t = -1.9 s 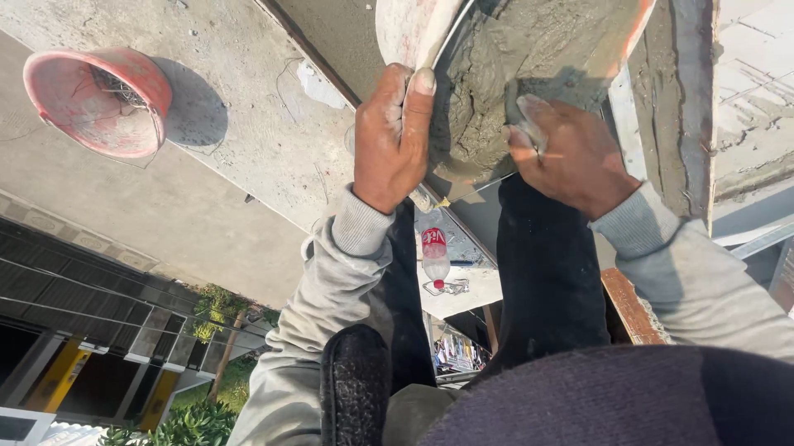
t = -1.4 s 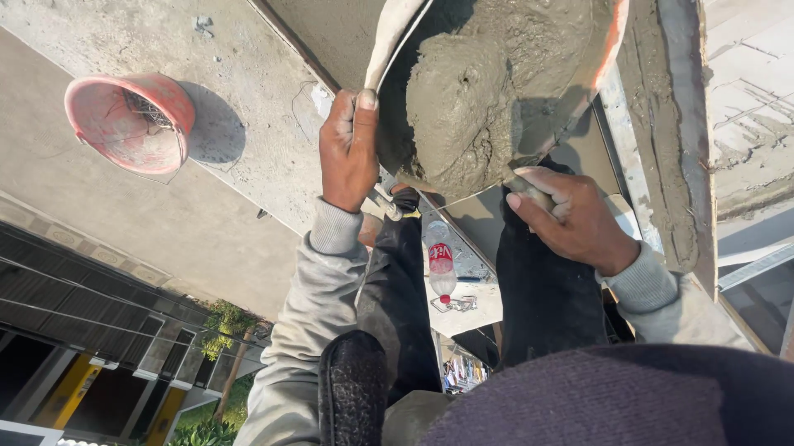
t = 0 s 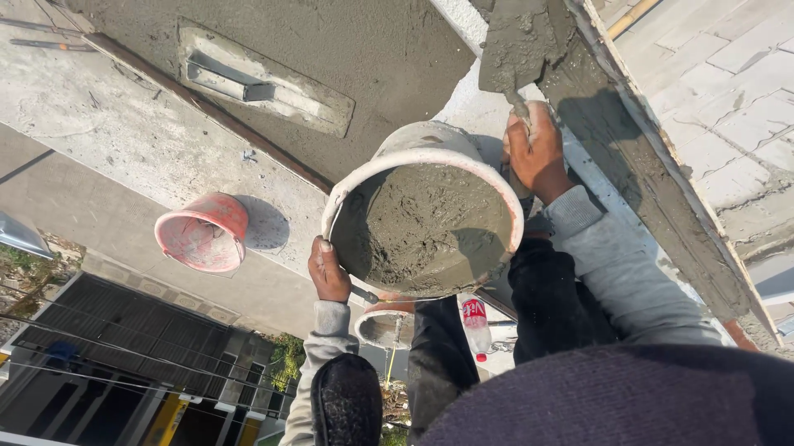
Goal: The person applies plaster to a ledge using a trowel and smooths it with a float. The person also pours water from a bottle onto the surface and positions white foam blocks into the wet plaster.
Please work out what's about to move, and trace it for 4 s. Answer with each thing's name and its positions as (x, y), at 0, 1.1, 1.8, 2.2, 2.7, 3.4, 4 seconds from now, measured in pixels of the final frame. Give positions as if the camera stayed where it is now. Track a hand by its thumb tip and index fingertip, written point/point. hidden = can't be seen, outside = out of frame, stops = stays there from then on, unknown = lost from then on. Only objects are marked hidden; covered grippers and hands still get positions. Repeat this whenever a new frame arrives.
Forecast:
pale pink plaster bucket: (424, 217) (480, 195) (433, 208) (418, 214) (412, 214) (398, 217) (383, 183)
wooden-handled trowel: (511, 84) (530, 197) (479, 275) (606, 152) (573, 135) (463, 25) (583, 138)
left hand: (325, 243)/(334, 257) (402, 245)/(403, 250) (322, 240)/(330, 257) (320, 241)/(331, 254) (318, 243)/(332, 245) (309, 249)/(327, 243) (293, 228)/(302, 216)
right hand: (510, 121)/(513, 119) (530, 236)/(544, 215) (514, 303)/(506, 268) (610, 201)/(630, 172) (567, 177)/(579, 163) (450, 66)/(468, 63) (572, 163)/(590, 157)

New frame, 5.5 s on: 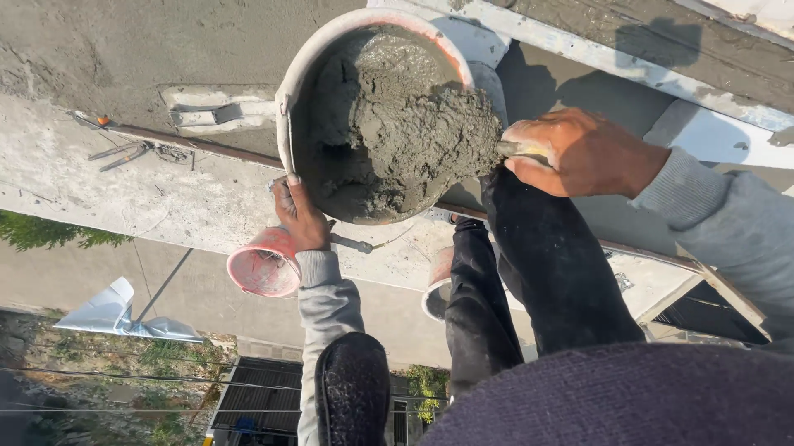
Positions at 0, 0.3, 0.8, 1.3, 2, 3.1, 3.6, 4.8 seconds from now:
pale pink plaster bucket: (376, 118) (369, 122) (355, 118) (351, 118) (405, 112) (394, 103) (399, 95) (370, 117)
wooden-handled trowel: (481, 144) (594, 35) (572, 51) (486, 37) (514, 29) (544, 92) (672, 45) (629, 60)
left hand: (291, 177)/(304, 188) (281, 181)/(293, 193) (272, 179)/(287, 187) (267, 188)/(283, 197) (347, 142)/(352, 156) (320, 168)/(326, 178) (322, 169)/(327, 174) (301, 179)/(313, 181)
right hand: (517, 168)/(511, 137) (602, 62)/(614, 38) (571, 75)/(566, 82) (497, 46)/(511, 34) (526, 64)/(546, 51) (581, 124)/(581, 89) (654, 72)/(676, 47) (620, 81)/(625, 87)

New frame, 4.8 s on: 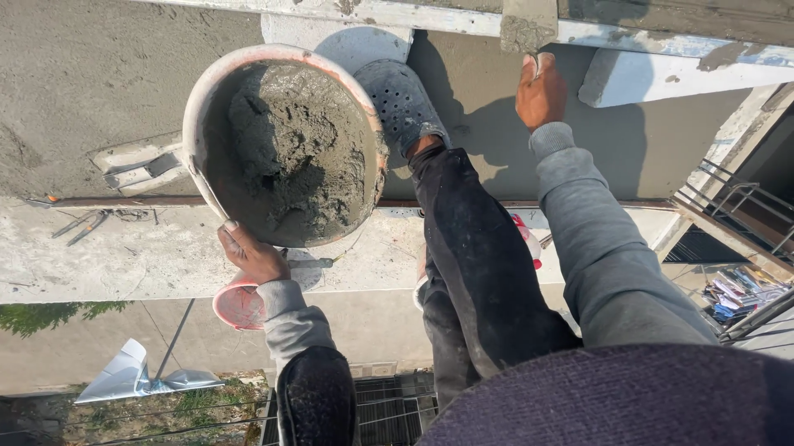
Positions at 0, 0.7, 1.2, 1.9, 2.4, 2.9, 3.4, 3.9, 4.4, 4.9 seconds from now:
pale pink plaster bucket: (285, 149) (305, 140) (290, 152) (292, 145) (280, 138) (275, 147) (260, 147) (307, 113) (288, 137) (289, 145)
wooden-handled trowel: (530, 37) (402, 53) (344, 116) (467, 116) (661, 38) (581, 70) (579, 33) (395, 39) (339, 104) (341, 156)
left hand: (226, 225)/(246, 222) (249, 188)/(262, 200) (238, 189)/(254, 196) (221, 226)/(238, 230) (226, 229)/(226, 217) (225, 231)/(233, 215) (212, 240)/(213, 230) (251, 178)/(261, 185) (244, 168)/(252, 175) (215, 178)/(230, 185)
right hand: (526, 59)/(534, 63) (406, 77)/(417, 68) (353, 134)/(366, 120) (500, 140)/(502, 110) (648, 67)/(665, 51) (595, 69)/(576, 80) (573, 50)/(580, 58) (434, 96)/(440, 71) (347, 133)/(352, 114) (373, 168)/(371, 141)

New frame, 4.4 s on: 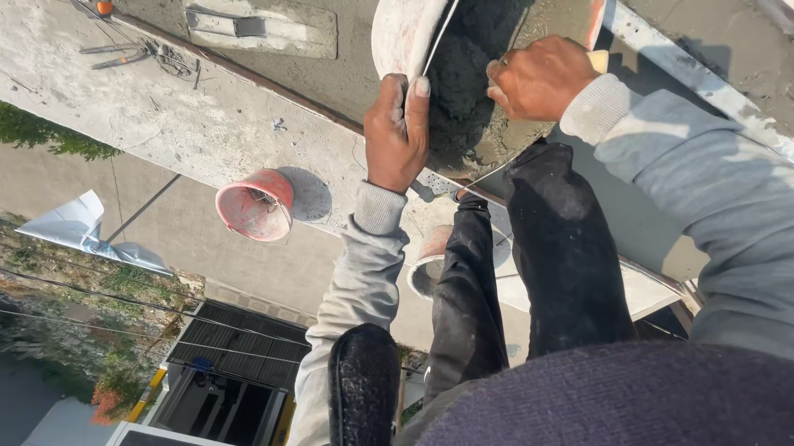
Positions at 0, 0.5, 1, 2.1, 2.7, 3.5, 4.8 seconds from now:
pale pink plaster bucket: (481, 72) (471, 81) (482, 38) (487, 30) (463, 77) (475, 69) (502, 24)
wooden-handled trowel: (506, 59) (494, 116) (778, 169) (732, 147) (629, 134) (477, 116) hidden
left hand: (420, 85)/(413, 95) (383, 81)/(381, 96) (381, 71)/(374, 84) (390, 69)/(381, 86) (411, 54)/(400, 70) (394, 63)/(391, 82) (420, 52)/(399, 52)
right hand: (499, 94)/(511, 76) (528, 144)/(529, 114) (783, 207)/outside (735, 166)/(719, 178) (532, 42)/(549, 22) (500, 137)/(502, 115) unknown

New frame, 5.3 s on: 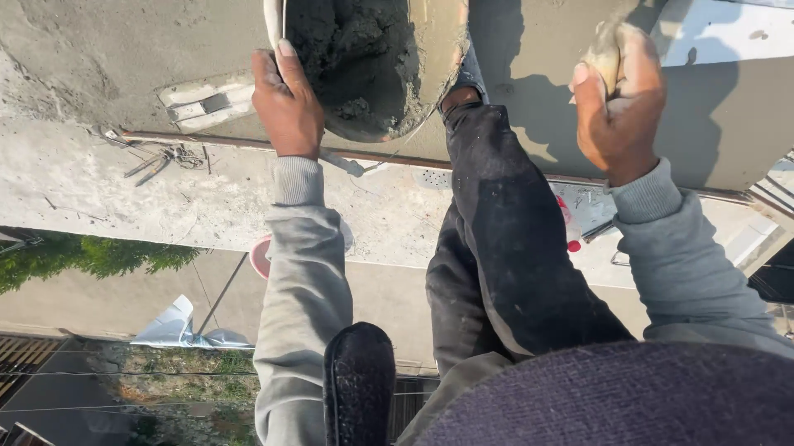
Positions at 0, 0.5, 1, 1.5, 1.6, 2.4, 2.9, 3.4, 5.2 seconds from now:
pale pink plaster bucket: (368, 52) (337, 66) (340, 66) (361, 68) (349, 65) (358, 59) (380, 33) (353, 2) outside
wooden-handled trowel: (604, 50) (449, 29) (445, 11) (447, 21) (451, 7) (413, 78) (639, 128) (762, 118) hidden
left hand: (283, 47)/(289, 68) (313, 53)/(307, 61) (305, 48)/(300, 57) (339, 54)/(332, 61) (328, 52)/(321, 60) (321, 39)/(317, 53) (312, 21)/(309, 45) (281, 33)/(266, 38) outside/(258, 9)
right hand: (574, 74)/(591, 44) (398, 41)/(391, 27) (428, 41)/(432, 18) (467, 65)/(476, 36) (456, 35)/(469, 17) (436, 109)/(443, 84) (638, 156)/(647, 151) (740, 149)/(727, 159) unknown

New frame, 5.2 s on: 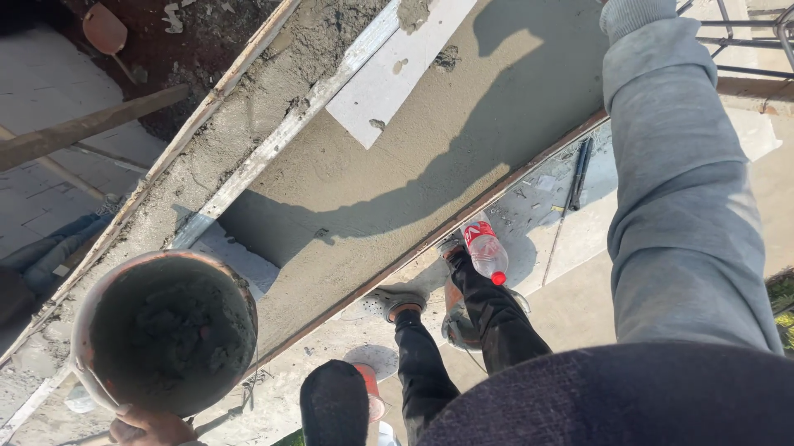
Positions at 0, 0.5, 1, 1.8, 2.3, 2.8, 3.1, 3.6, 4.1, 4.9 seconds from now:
pale pink plaster bucket: (166, 334) (173, 343) (172, 341) (194, 369) (186, 395) (180, 392) (175, 395) (177, 388) (186, 371) (173, 339)
wooden-handled trowel: hidden hidden (502, 54) (247, 350) (231, 332) (227, 297) (222, 287) (247, 295) (235, 346) hidden
left hand: (123, 413)/(137, 416) (128, 417)/(146, 416) (131, 412)/(142, 406) (162, 398)/(174, 394) (162, 408)/(168, 399) (164, 401)/(170, 395) (161, 402)/(169, 395) (160, 402)/(173, 395) (151, 400)/(169, 397) (128, 413)/(152, 406)

